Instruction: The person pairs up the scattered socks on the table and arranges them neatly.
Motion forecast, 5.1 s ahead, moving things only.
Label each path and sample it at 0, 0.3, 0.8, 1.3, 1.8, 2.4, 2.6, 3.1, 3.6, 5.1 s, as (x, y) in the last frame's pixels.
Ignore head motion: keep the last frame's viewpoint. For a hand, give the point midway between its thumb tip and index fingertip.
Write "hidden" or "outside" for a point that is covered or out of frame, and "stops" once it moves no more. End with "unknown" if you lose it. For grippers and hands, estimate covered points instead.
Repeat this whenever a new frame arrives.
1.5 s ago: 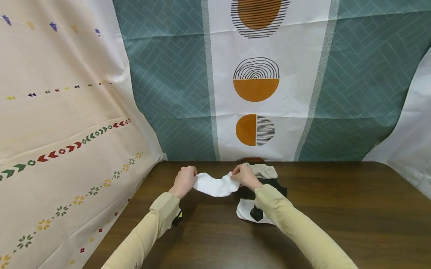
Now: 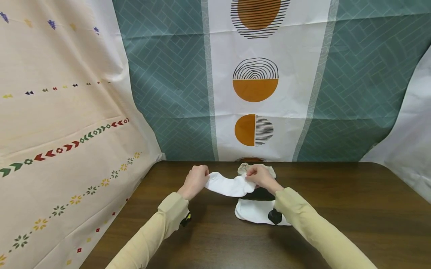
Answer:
white ankle sock: (229, 186) (232, 187) (237, 187) (242, 188) (247, 190) (253, 192) (255, 193) (258, 196) (262, 200) (266, 210)
left hand: (205, 176) (208, 176) (213, 177) (216, 178) (221, 181) (224, 185) (225, 185) (229, 188) (232, 192) (235, 203)
right hand: (245, 178) (248, 178) (252, 179) (257, 179) (262, 181) (269, 184) (270, 185) (274, 187) (277, 192) (282, 204)

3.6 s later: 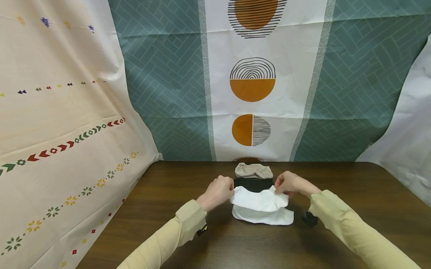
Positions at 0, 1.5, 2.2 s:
white ankle sock: (259, 200) (263, 209) (263, 210)
left hand: (229, 192) (232, 203) (231, 205)
right hand: (274, 192) (279, 203) (282, 209)

